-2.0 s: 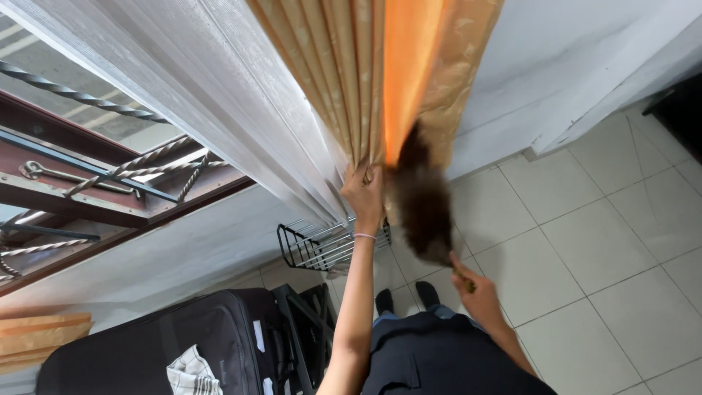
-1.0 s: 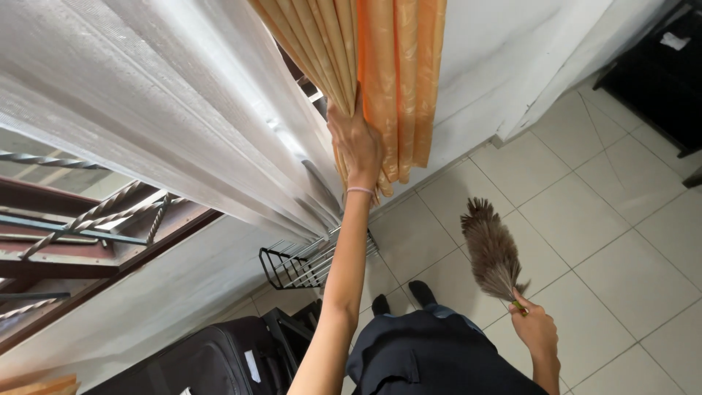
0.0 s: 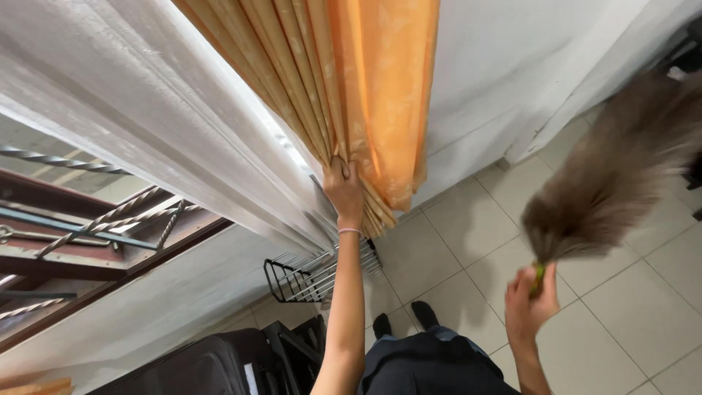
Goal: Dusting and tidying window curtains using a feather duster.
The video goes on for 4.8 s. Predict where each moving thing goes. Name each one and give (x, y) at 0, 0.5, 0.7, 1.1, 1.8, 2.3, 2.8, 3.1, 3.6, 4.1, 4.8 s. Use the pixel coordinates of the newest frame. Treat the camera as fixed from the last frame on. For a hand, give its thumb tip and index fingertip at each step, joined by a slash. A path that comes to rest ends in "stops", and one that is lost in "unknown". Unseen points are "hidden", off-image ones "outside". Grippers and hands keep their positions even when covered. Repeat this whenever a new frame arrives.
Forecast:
brown feather duster: (598, 187) (417, 97) (329, 53) (400, 245) (418, 244) (394, 234) (502, 274) (507, 274) (517, 286) (526, 293) (638, 16)
orange patterned curtain: (346, 93) (333, 111) (324, 119) (331, 109) (344, 119) (350, 115) (349, 120) (388, 94) (447, 65) (440, 38) (369, 88)
left hand: (348, 159)/(347, 168) (356, 181)/(352, 197) (346, 176)/(342, 192) (322, 174)/(319, 190) (339, 180)/(334, 196) (348, 181)/(343, 197) (352, 174)/(358, 177) (371, 138)/(403, 106) (483, 85)/(453, 75) (442, 35)/(434, 26) (363, 141)/(361, 134)
right hand: (534, 267)/(528, 260) outside/(389, 27) (354, 112)/(349, 133) (432, 280)/(427, 269) (446, 282)/(445, 273) (425, 283)/(420, 271) (515, 313)/(517, 308) (517, 316)/(519, 311) (522, 327)/(525, 323) (529, 333)/(533, 331) (615, 45)/outside

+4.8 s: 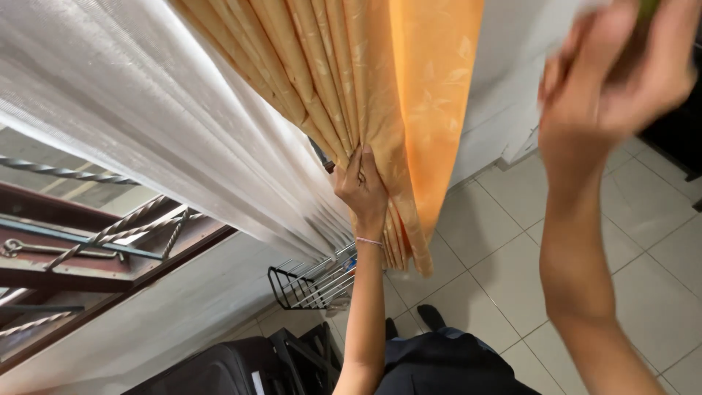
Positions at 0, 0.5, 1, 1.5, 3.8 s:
brown feather duster: (643, 16) (367, 71) (430, 218) (423, 249) (448, 59)
orange patterned curtain: (367, 99) (323, 100) (322, 98) (354, 102) (350, 121)
left hand: (364, 152)/(362, 144) (355, 151)/(351, 145) (349, 151)/(343, 146) (363, 144)/(357, 139) (378, 190)/(365, 183)
right hand: (620, 47)/outside (381, 162)/(382, 142) (452, 278)/(453, 261) (454, 294)/(447, 276) (524, 78)/(504, 45)

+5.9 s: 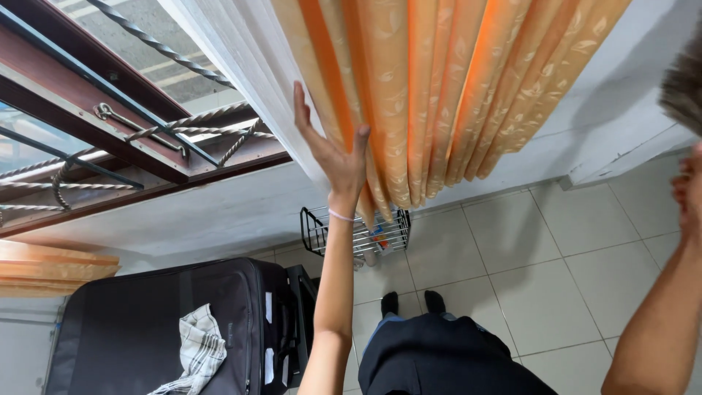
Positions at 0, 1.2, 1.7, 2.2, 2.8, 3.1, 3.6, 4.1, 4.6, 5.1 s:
brown feather duster: (684, 88) (493, 222) (478, 183) (499, 243) (582, 98) (455, 213) (586, 237) outside (606, 8) (685, 40)
orange patterned curtain: (433, 93) (398, 75) (419, 86) (404, 93) (430, 88) (419, 79) (480, 78) (507, 57) (518, 20) (615, 29)
left hand: (364, 126)/(297, 92) (411, 130)/(411, 122) (431, 141)/(427, 120) (418, 140)/(401, 120) (430, 165)/(419, 159) (415, 188)/(415, 183) (353, 145)/(335, 127) (449, 124)/(391, 101) (524, 88)/(499, 69) (544, 36)/(555, 34)
right hand: (697, 146)/(690, 150) (558, 305)/(553, 276) (534, 258)/(524, 225) (538, 278)/(531, 262) (613, 186)/(597, 202) (500, 266)/(492, 242) (573, 294)/(570, 305) (691, 121)/(674, 132) (531, 82)/(527, 93) (574, 101)/(580, 117)

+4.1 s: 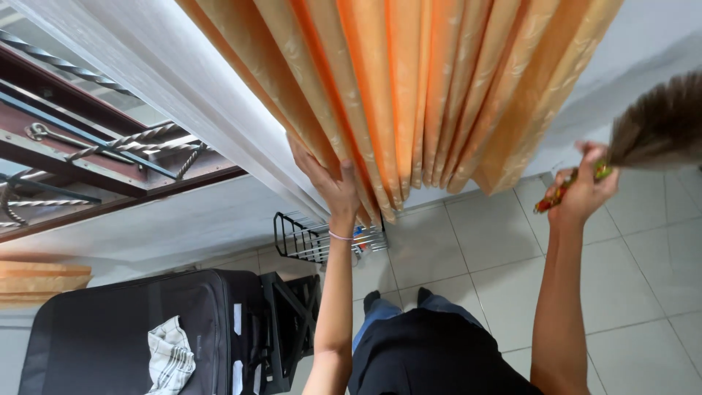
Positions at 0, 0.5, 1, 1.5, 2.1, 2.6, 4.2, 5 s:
brown feather duster: (656, 129) (520, 32) (594, 65) (615, 95) (514, 104) (568, 170) (523, 7) outside
orange patterned curtain: (400, 93) (430, 46) (531, 52) (551, 72) (407, 85) (410, 80) hidden (289, 38)
orange fabric curtain tieback: (337, 112) (337, 112) (337, 112) (403, 44) (381, 192) (409, 150) (382, 72) (338, 71)
left hand: (345, 160)/(292, 136) (427, 120)/(414, 96) (441, 69)/(454, 66) (418, 75)/(418, 88) (395, 193)/(402, 219) (439, 175)/(432, 183) unknown
right hand: (598, 148)/(586, 157) (456, 104)/(454, 114) (497, 123)/(504, 139) (517, 143)/(527, 153) (445, 192)/(449, 208) (429, 218)/(456, 199) (432, 21)/(434, 62) outside/(382, 21)

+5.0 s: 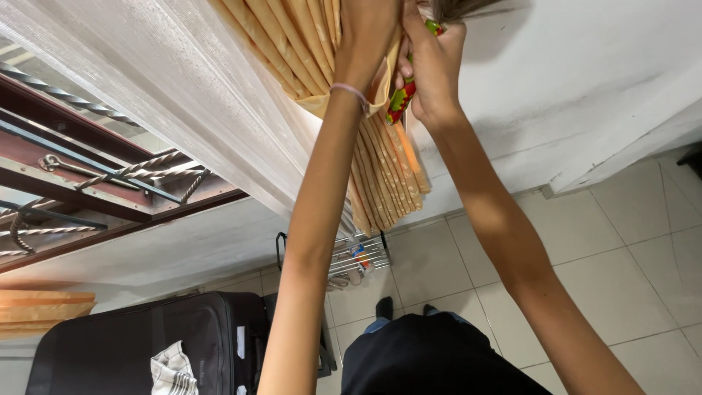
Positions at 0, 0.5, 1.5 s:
brown feather duster: (455, 11) (504, 31) (561, 72)
orange patterned curtain: (313, 60) (292, 57) (356, 120)
orange fabric curtain tieback: (378, 99) (361, 85) (357, 87)
left hand: (349, 50)/(344, 43) (337, 89)/(326, 79) (429, 36)/(413, 7)
right hand: outside/(412, 45) (430, 42)/(429, 57) (474, 95)/(468, 125)

